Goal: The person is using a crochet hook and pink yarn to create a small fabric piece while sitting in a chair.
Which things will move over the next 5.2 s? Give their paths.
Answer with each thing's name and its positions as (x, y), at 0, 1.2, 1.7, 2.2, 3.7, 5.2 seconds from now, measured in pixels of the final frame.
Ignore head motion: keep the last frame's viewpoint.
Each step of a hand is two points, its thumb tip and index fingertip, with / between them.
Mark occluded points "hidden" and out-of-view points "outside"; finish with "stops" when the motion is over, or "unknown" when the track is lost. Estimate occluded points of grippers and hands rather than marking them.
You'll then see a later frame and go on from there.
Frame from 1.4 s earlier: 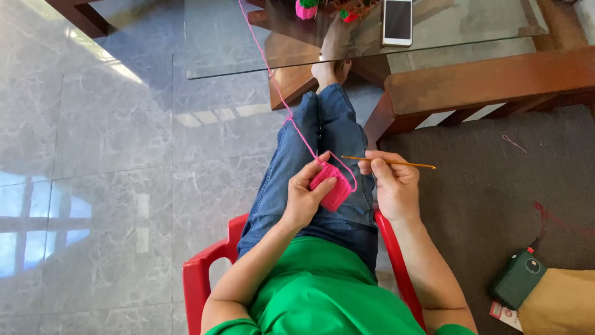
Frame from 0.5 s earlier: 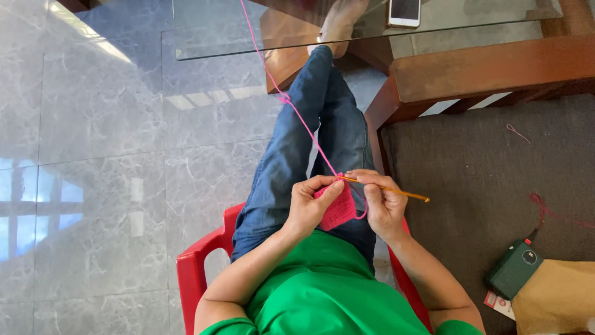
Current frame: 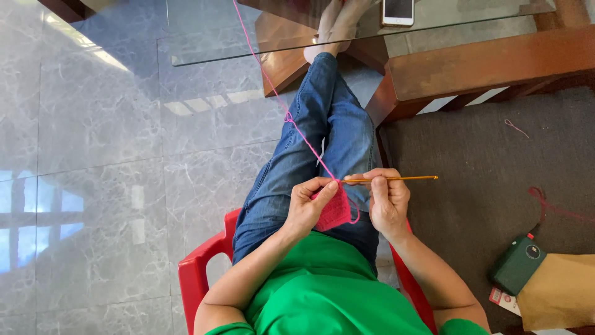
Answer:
gold crochet hook: (389, 179) (331, 66) (323, 52) hidden (367, 201) (371, 209)
pink crocheted fabric piece: (333, 207) (286, 216) (285, 214) (284, 221) (316, 231) (315, 239)
left hand: (336, 183)/(341, 186) (281, 194)/(284, 199) (281, 192)/(283, 196) (282, 197)/(284, 200) (320, 207)/(322, 207) (323, 213)/(325, 219)
right hand: (380, 177)/(367, 177) (347, 71)/(332, 57) (328, 57)/(328, 53) (314, 139)/(310, 147) (356, 203)/(348, 201) (355, 210)/(348, 208)

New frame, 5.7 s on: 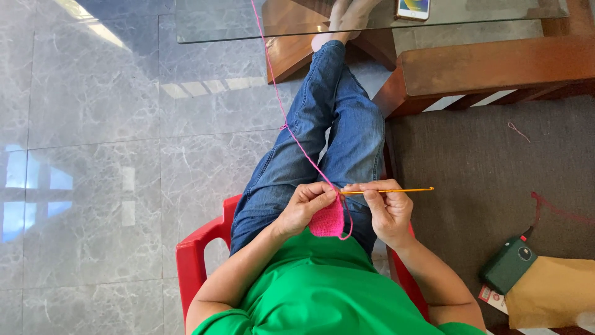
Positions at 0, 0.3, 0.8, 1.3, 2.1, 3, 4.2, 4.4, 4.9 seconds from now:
gold crochet hook: (386, 191) (384, 184) (368, 189) (372, 178) (434, 203) (406, 167) (387, 171) (388, 169) (381, 168)
pink crocheted fabric piece: (327, 215) (329, 214) (339, 208) (350, 200) (384, 226) (353, 202) (316, 205) (314, 207) (311, 209)
left hand: (336, 194)/(337, 200) (338, 201)/(339, 201) (351, 198)/(320, 147) (301, 150)/(310, 152) (330, 212)/(322, 213) (346, 226)/(343, 149) (333, 196)/(332, 171) (337, 201)/(333, 169) (331, 209)/(337, 175)
right hand: (359, 191)/(355, 187) (368, 185)/(360, 184) (351, 190)/(346, 184) (365, 179)/(357, 180) (424, 226)/(411, 223) (381, 176)/(369, 172) (369, 174)/(359, 175) (372, 173)/(362, 175) (366, 175)/(358, 178)

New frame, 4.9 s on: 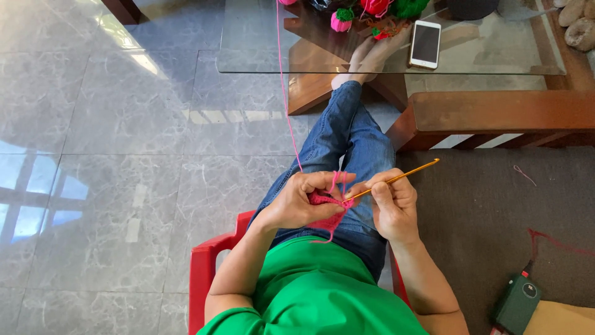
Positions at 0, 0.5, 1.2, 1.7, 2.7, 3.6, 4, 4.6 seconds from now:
gold crochet hook: (391, 181) (392, 190) (372, 217) (407, 227) (386, 202) (414, 218) (413, 205) (384, 206)
pink crocheted fabric piece: (327, 210) (325, 210) (346, 210) (333, 214) (346, 208) (337, 218) (335, 227) (350, 211)
left hand: (345, 212)/(352, 182) (340, 211)/(350, 188) (362, 198)/(359, 165) (352, 208)/(354, 181) (363, 199)/(334, 143) (355, 210)/(353, 154) (353, 219)/(363, 169) (364, 200)/(345, 153)
right hand: (377, 185)/(371, 188) (370, 194)/(364, 193) (360, 199)/(359, 199) (381, 215)/(379, 211) (365, 196)/(368, 192) (395, 213)/(387, 210) (398, 207)/(394, 208) (364, 197)/(365, 193)

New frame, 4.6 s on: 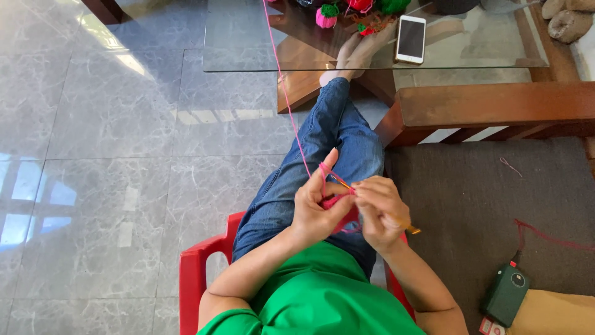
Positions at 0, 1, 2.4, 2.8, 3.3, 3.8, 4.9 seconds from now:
gold crochet hook: (375, 205) (403, 233) (398, 200) (376, 193) (413, 197) (397, 203) (404, 206)
pink crocheted fabric piece: (341, 210) (335, 218) (325, 226) (339, 205) (374, 217) (372, 230) (346, 219)
left hand: (355, 199)/(334, 153) (349, 202)/(347, 158) (343, 224)/(365, 185) (360, 204)/(353, 163) (319, 187)/(307, 205) (329, 215)/(305, 229) (359, 223)/(340, 148)
right hand: (354, 196)/(356, 192) (383, 228)/(378, 219) (384, 203)/(378, 203) (363, 193)/(358, 194) (413, 198)/(405, 200) (397, 205)/(388, 209) (386, 201)/(380, 207)

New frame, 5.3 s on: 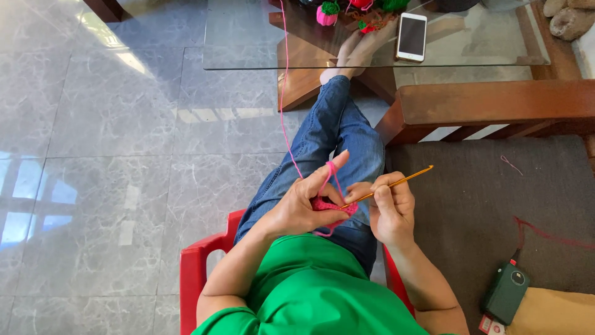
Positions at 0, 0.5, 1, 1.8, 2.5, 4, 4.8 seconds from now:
gold crochet hook: (387, 187) (391, 196) (360, 217) (410, 205) (369, 203) (386, 194) (399, 203)
pink crocheted fabric piece: (333, 210) (328, 207) (331, 199) (334, 212) (344, 205) (349, 214) (370, 229)
left hand: (352, 224)/(350, 158) (343, 212)/(349, 160) (340, 190)/(329, 145) (348, 213)/(351, 160) (355, 194)/(343, 153) (362, 202)/(362, 165) (338, 178)/(327, 181)
right hand: (381, 187)/(375, 191) (376, 198)/(371, 199) (342, 203)/(346, 200) (398, 199)/(394, 201) (364, 196)/(356, 195) (372, 188)/(371, 193) (398, 204)/(389, 207)

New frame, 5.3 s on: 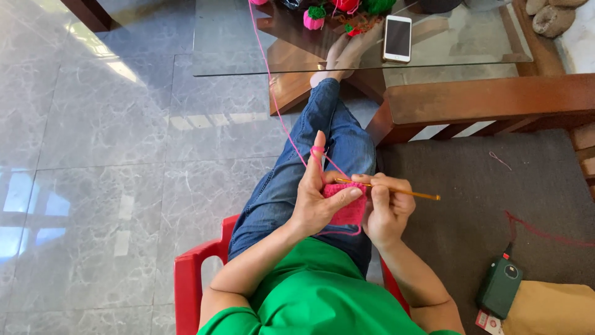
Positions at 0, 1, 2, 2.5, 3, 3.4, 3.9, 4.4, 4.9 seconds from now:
gold crochet hook: (388, 189) (400, 213) (401, 195) (404, 217) (388, 195) (364, 204) (381, 204) (394, 211) (407, 220)
pink crocheted fabric piece: (345, 204) (329, 212) (332, 218) (332, 216) (335, 212) (336, 205) (338, 208) stops
left hand: (357, 194)/(318, 137) (347, 201)/(339, 152) (346, 210)/(348, 167) (344, 210)/(346, 166) (345, 207)/(335, 153) (348, 194)/(329, 150) (348, 201)/(332, 151) (353, 204)/(341, 157) (354, 207)/(349, 167)
right hand: (378, 184)/(375, 184) (387, 210)/(378, 204) (396, 196)/(386, 195) (389, 218)/(380, 212) (381, 195)/(373, 191) (346, 198)/(348, 194) (364, 206)/(364, 199) (379, 212)/(375, 203) (392, 222)/(386, 211)

